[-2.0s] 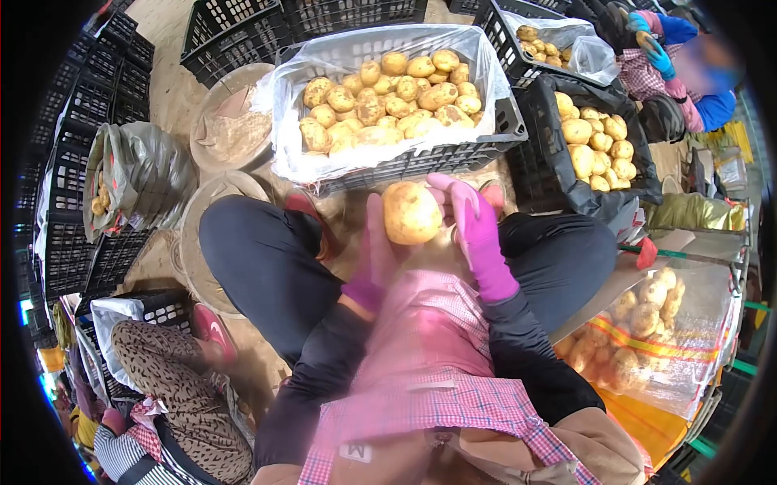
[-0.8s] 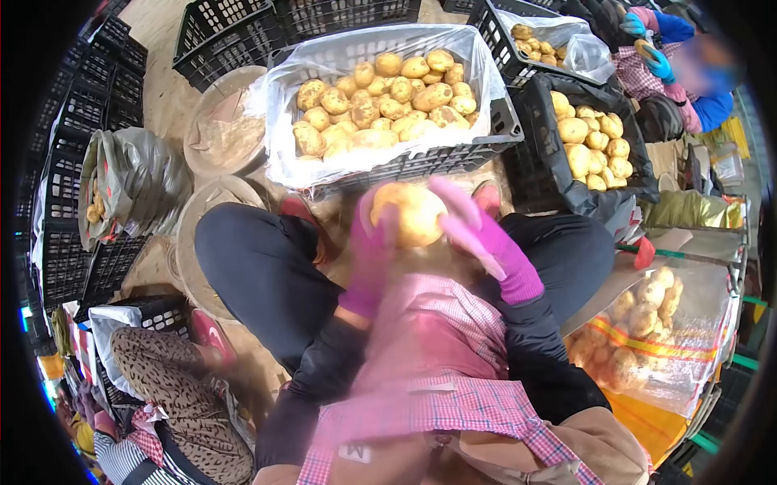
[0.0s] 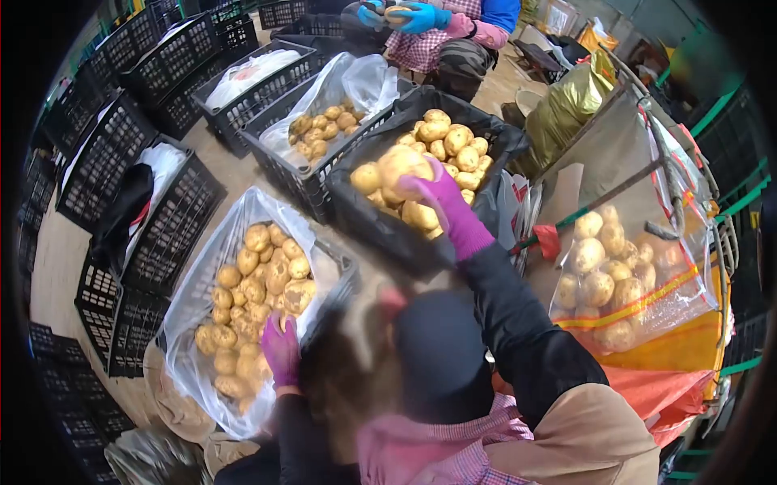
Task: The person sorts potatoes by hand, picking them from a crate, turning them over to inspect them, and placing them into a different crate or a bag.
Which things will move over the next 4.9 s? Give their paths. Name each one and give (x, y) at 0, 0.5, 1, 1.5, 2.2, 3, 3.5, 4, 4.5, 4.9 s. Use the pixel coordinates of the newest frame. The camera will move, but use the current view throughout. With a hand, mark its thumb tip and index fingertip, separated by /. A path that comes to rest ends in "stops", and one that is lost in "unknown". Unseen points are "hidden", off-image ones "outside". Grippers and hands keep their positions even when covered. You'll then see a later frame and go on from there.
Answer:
large round yellow potato: (404, 170) (397, 134) (388, 150) stops
large oblong yellow potato: (420, 215) (420, 215) (420, 215) (420, 215) (405, 198) (384, 200) stops
left hand: (285, 318)/(277, 309) (287, 315)/(283, 306) (288, 313)/(284, 305) (289, 313)/(285, 305) (287, 314)/(283, 308) (287, 313)/(282, 307) (287, 312)/(282, 306) (287, 312)/(283, 306) (286, 314)/(282, 308) (311, 372)/(298, 358)
right hand: (398, 193)/(413, 151) (398, 146)/(411, 128) (391, 153)/(393, 137) (400, 139)/(402, 139) (393, 212)/(402, 174) (375, 171)/(378, 159) (361, 163)/(367, 167) (369, 174)/(370, 163) (379, 178)/(378, 172) (271, 266)/(261, 258)

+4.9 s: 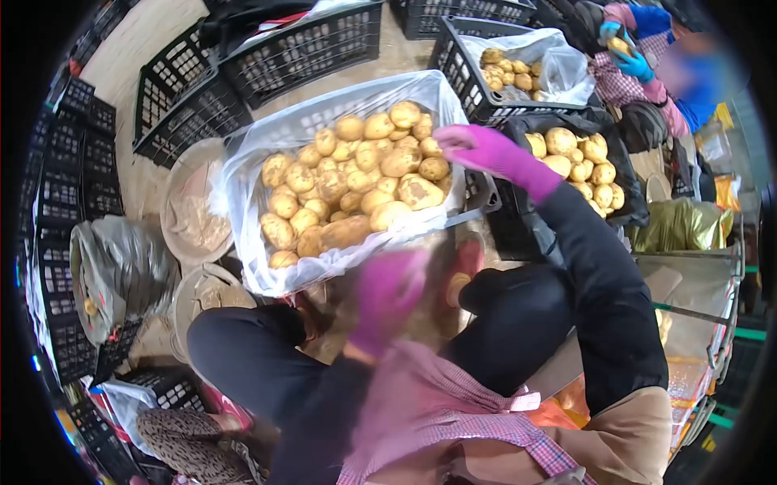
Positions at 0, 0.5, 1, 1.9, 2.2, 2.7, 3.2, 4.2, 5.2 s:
small round pale potato: (432, 147) (422, 160) (391, 338) hidden hidden (726, 386) hidden hidden hidden
oval yellow potato: hidden hidden hidden hidden hidden hidden hidden (309, 182) (387, 328)
left hand: (419, 277)/(419, 256) (380, 311)/(382, 292) (400, 357)/(377, 307) (382, 325)/(379, 293) (401, 375)/(385, 351) (445, 383)/(440, 356) (384, 308)/(383, 293) (385, 304)/(379, 280) (369, 348)/(385, 318)
right hand: (448, 155)/(437, 139) (423, 165)/(423, 145) (412, 341)/(399, 310) unknown

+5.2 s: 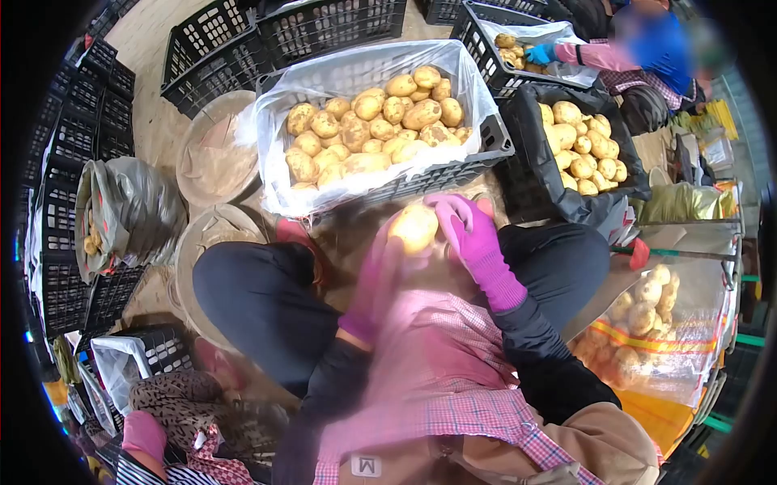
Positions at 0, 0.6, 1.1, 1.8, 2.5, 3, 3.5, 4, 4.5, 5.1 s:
oval yellow potato: (413, 228) (411, 231) (408, 243) (576, 149) (564, 175) hidden hidden hidden hidden hidden
small yellow potato: hidden hidden hidden hidden hidden hidden (390, 107) (361, 119) (374, 209) (364, 196)
dirt-speckled potato: hidden hidden hidden hidden hidden (421, 114) (421, 114) hidden hidden (399, 107)
left hand: (397, 237)/(412, 217) (389, 236)/(393, 229) (405, 238)/(406, 233) (421, 234)/(420, 222) (422, 222)/(421, 215) (437, 232)/(439, 220) (428, 230)/(428, 217) (423, 224)/(421, 211) (376, 212)/(382, 200) (375, 205)/(369, 191)
right hand: (435, 223)/(435, 193) (420, 252)/(415, 209) (411, 273)/(408, 215) (566, 158)/(577, 139) (562, 186)/(566, 164) (484, 124)/(474, 107) (416, 139)/(404, 120) (371, 126)/(361, 109) (391, 127)/(385, 116) (402, 119)/(390, 89)

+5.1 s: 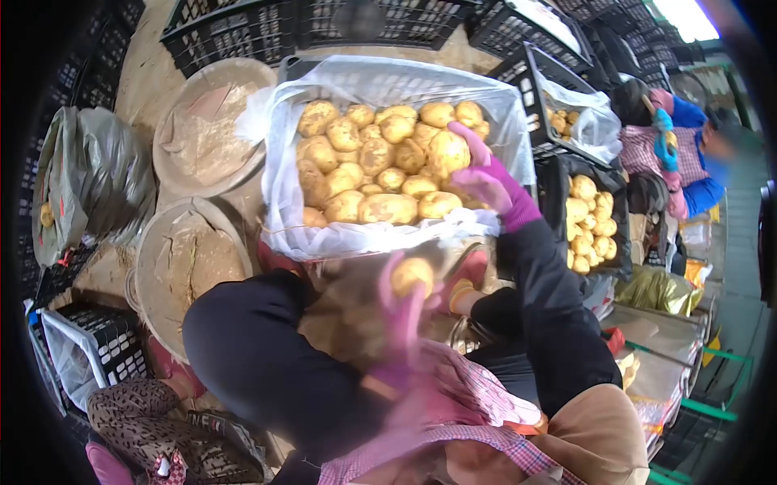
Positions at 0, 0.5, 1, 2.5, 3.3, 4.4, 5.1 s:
small yellow potato: (412, 278) (451, 331) (504, 353) hidden hidden hidden hidden
dirt-speckled potato: (448, 154) (558, 293) (696, 406) hidden hidden hidden hidden
round yellow potato: (397, 127) hidden hidden (395, 126) (451, 319) (463, 341) (490, 351)
left hand: (417, 285)/(403, 257) (437, 334)/(423, 290) (495, 361)/(491, 314) (424, 288)/(413, 253) (452, 328)/(445, 302) (450, 329)/(449, 301) (492, 364)/(494, 320)
right hand: (460, 181)/(450, 133) (602, 308)/(583, 280) (695, 436)/(715, 405) (384, 131)/(403, 115) (439, 352)/(464, 293) (497, 362)/(468, 325) (534, 345)/(481, 347)

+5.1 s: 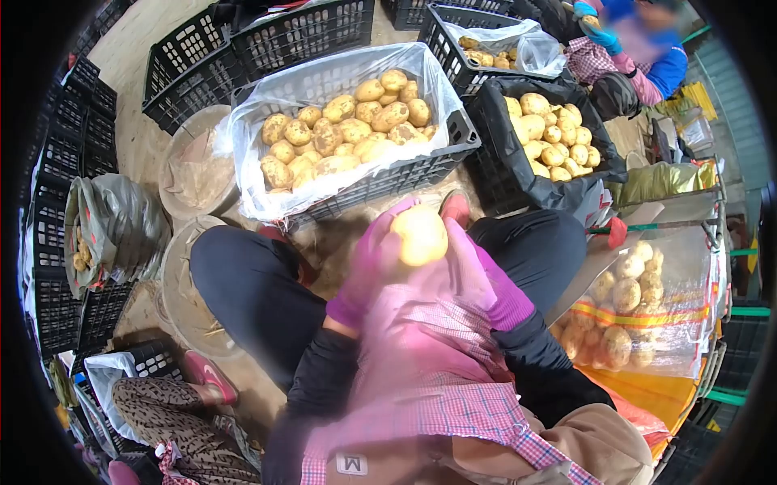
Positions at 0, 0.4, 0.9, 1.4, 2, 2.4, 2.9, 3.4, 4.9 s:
round yellow potato: (418, 235) (645, 208) hidden hidden hidden hidden hidden hidden hidden
yellow potato with dark spots: (369, 91) (369, 91) (369, 91) (360, 91) (370, 211) (374, 238) (369, 237) (740, 219) hidden
left hand: (398, 230)/(408, 203) (390, 221)/(405, 204) (371, 217)/(381, 200) (346, 185)/(355, 176) (344, 210)/(347, 188) (352, 224)/(353, 212) (338, 228)/(347, 207) (357, 215)/(375, 207) (362, 217)/(374, 209)
right hand: (455, 213)/(401, 230) (652, 218)/(624, 167) (405, 93)/(403, 86) (368, 99)/(352, 81) (390, 211)/(386, 185) (381, 260)/(389, 204) (382, 267)/(386, 206) (729, 255)/(721, 180) (624, 217)/(672, 190)

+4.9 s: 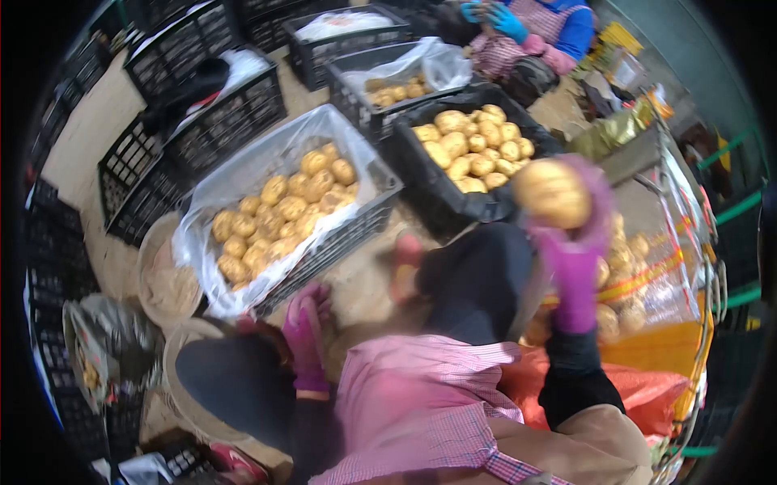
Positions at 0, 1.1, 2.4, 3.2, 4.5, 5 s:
plump yellow potato: hidden (307, 161) (320, 302) (309, 303) (336, 318) (345, 321)
left hand: (304, 296)/(314, 284) (299, 275)/(306, 265) (291, 300)/(279, 273) (301, 302)/(302, 287) (301, 291)/(300, 272) (292, 291)/(296, 273)
right hand: (529, 220)/(578, 166) (296, 158)/(309, 149) (331, 278)/(309, 287) (330, 327)/(330, 275) (336, 337)/(334, 290) (354, 338)/(342, 294)

